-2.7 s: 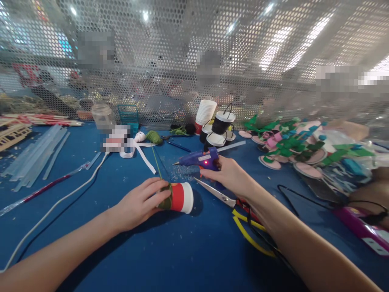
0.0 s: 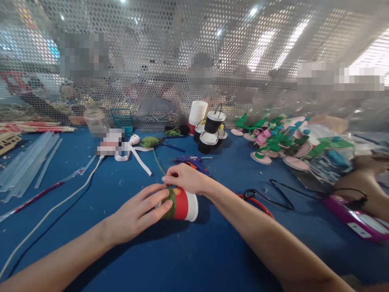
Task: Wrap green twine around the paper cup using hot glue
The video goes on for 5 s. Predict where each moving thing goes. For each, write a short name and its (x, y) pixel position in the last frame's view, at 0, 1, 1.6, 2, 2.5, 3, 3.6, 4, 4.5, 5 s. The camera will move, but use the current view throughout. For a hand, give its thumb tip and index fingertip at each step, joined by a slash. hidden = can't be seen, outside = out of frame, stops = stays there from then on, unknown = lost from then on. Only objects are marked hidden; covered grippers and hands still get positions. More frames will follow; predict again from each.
red and white paper cup wrapped in green twine: (179, 204) (180, 206) (172, 193) (171, 192) (174, 198) (175, 204) (174, 209) (174, 207) (173, 205) (172, 208)
left hand: (157, 210)/(172, 206) (157, 212)/(172, 209) (163, 203)/(164, 183) (167, 205)/(160, 178) (167, 209)/(165, 185) (167, 218)/(170, 181) (167, 222)/(169, 179) (165, 220)/(167, 179) (161, 218)/(172, 184) (159, 218)/(169, 195)
right hand: (163, 179)/(168, 187) (160, 188)/(172, 191) (172, 183)/(170, 178) (171, 190)/(173, 178) (178, 181)/(175, 180) (176, 181)/(168, 187) (166, 196)/(164, 200) (173, 179)/(174, 185) (193, 192)/(189, 180) (188, 198)/(176, 195)

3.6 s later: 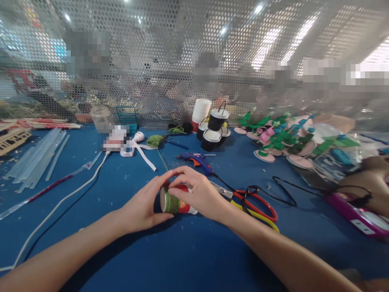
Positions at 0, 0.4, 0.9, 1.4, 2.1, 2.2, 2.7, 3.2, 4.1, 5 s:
red and white paper cup wrapped in green twine: (179, 201) (178, 199) (178, 198) (176, 200) (178, 196) (177, 195) (173, 188) (172, 189) (173, 191) (176, 193)
blue hot glue gun: (197, 161) (197, 161) (197, 161) (197, 161) (196, 158) (196, 154) (217, 168) (209, 185) (209, 186) (209, 180)
left hand: (171, 214)/(174, 173) (170, 212)/(172, 172) (165, 210)/(176, 177) (163, 211)/(174, 188) (160, 208)/(173, 186) (161, 204)/(173, 185) (161, 197)/(169, 180) (161, 197)/(169, 179) (162, 196)/(170, 182) (157, 191)/(173, 186)
right hand: (171, 189)/(169, 192) (178, 172)/(178, 178) (197, 186)/(192, 174) (192, 191)/(180, 189) (202, 166)/(201, 163) (203, 163)/(204, 156) (204, 182)/(204, 186) (202, 193)/(211, 202) (203, 194)/(216, 206) (201, 189)/(220, 203)

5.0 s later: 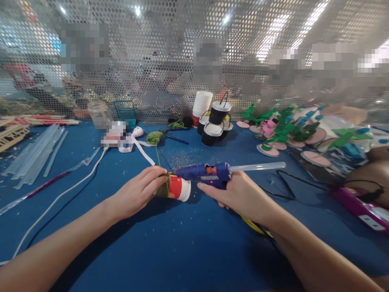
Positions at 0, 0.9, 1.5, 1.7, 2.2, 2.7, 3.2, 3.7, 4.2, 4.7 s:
blue hot glue gun: (207, 174) (207, 172) (207, 181) (206, 184) (206, 186) (209, 181) (209, 176) (207, 175) (214, 169) (201, 149)
left hand: (154, 186)/(170, 181) (155, 185)/(170, 181) (161, 189)/(168, 177) (162, 191)/(167, 175) (162, 193)/(165, 174) (164, 194)/(167, 176) (157, 188)/(170, 181) (156, 188)/(171, 183) (161, 191)/(163, 173) (161, 192)/(165, 178)
right hand: (200, 183)/(219, 197) (199, 184)/(221, 200) (202, 192)/(215, 203) (203, 193)/(214, 204) (203, 192)/(215, 202) (203, 191)/(219, 203) (201, 185)/(209, 194) (199, 185)/(215, 198) (204, 183)/(212, 187) (202, 150)/(206, 163)

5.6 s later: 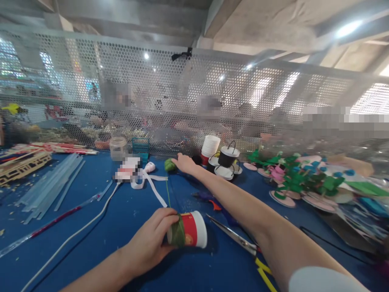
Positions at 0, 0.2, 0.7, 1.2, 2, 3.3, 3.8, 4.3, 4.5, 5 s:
red and white paper cup wrapped in green twine: (187, 230) (187, 230) (194, 234) (203, 245) (210, 250) (190, 220) (190, 221) (191, 233) (194, 239) (198, 243)
ball of green twine: (170, 165) (166, 158) stops
left hand: (178, 241)/(182, 221) (176, 241)/(181, 219) (179, 240)/(186, 219) (193, 268)/(194, 228) (183, 248)/(205, 246) (186, 241)/(177, 208) (183, 247)/(175, 197) (185, 250)/(183, 207) (184, 253)/(188, 214) (184, 255)/(192, 220)
right hand: (172, 158)/(173, 160) (166, 171)/(174, 187) (178, 194)/(180, 201) (193, 189)/(195, 198) (187, 202)/(193, 213) (196, 204)/(191, 198) (195, 232)/(198, 208) (197, 207)/(193, 217) (183, 213)/(186, 222) (186, 204)/(186, 215)

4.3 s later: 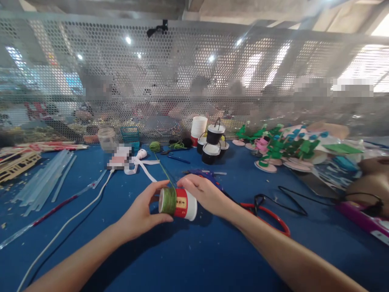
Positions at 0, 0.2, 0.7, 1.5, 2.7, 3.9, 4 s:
red and white paper cup wrapped in green twine: (177, 203) (180, 207) (184, 210) (190, 218) (187, 212) (182, 206) (182, 206)
blue hot glue gun: (204, 175) (204, 175) (204, 175) (204, 175) (210, 162) (220, 186) (220, 187)
left hand: (173, 217)/(170, 183) (173, 220)/(174, 187) (174, 222)/(177, 191) (174, 226)/(185, 212) (174, 219)/(181, 203) (171, 218)/(176, 201) (171, 218)/(176, 200)
right hand: (181, 180)/(179, 190) (169, 187)/(174, 195) (172, 180)/(174, 190) (173, 185)/(176, 190) (212, 175)/(212, 170) (211, 199)/(214, 207) (211, 201)/(218, 211)

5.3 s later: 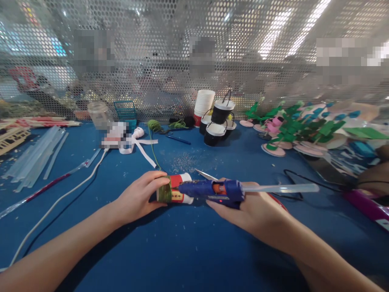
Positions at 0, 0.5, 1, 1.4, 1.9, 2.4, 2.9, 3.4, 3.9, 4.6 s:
red and white paper cup wrapped in green twine: (174, 189) (175, 189) (178, 194) (178, 195) (181, 197) (178, 193) (176, 189) (176, 189) (180, 196) (180, 193)
blue hot glue gun: (215, 191) (216, 189) (216, 183) (219, 184) (220, 183) (221, 188) (218, 194) (219, 192) (219, 183) (217, 165)
left hand: (165, 200)/(170, 184) (165, 198)/(172, 185) (162, 196)/(173, 188) (160, 193)/(174, 191) (160, 194)/(173, 194) (161, 196)/(173, 189) (168, 200)/(173, 185) (168, 200)/(172, 185) (161, 195)/(174, 192) (160, 193)/(173, 193)
right hand: (209, 198)/(214, 205) (210, 198)/(211, 202) (210, 194)/(221, 205) (214, 194)/(222, 206) (213, 194)/(230, 209) (214, 196)/(214, 201) (233, 208)/(206, 207) (217, 199)/(210, 205) (213, 194)/(225, 206) (208, 180)/(219, 181)

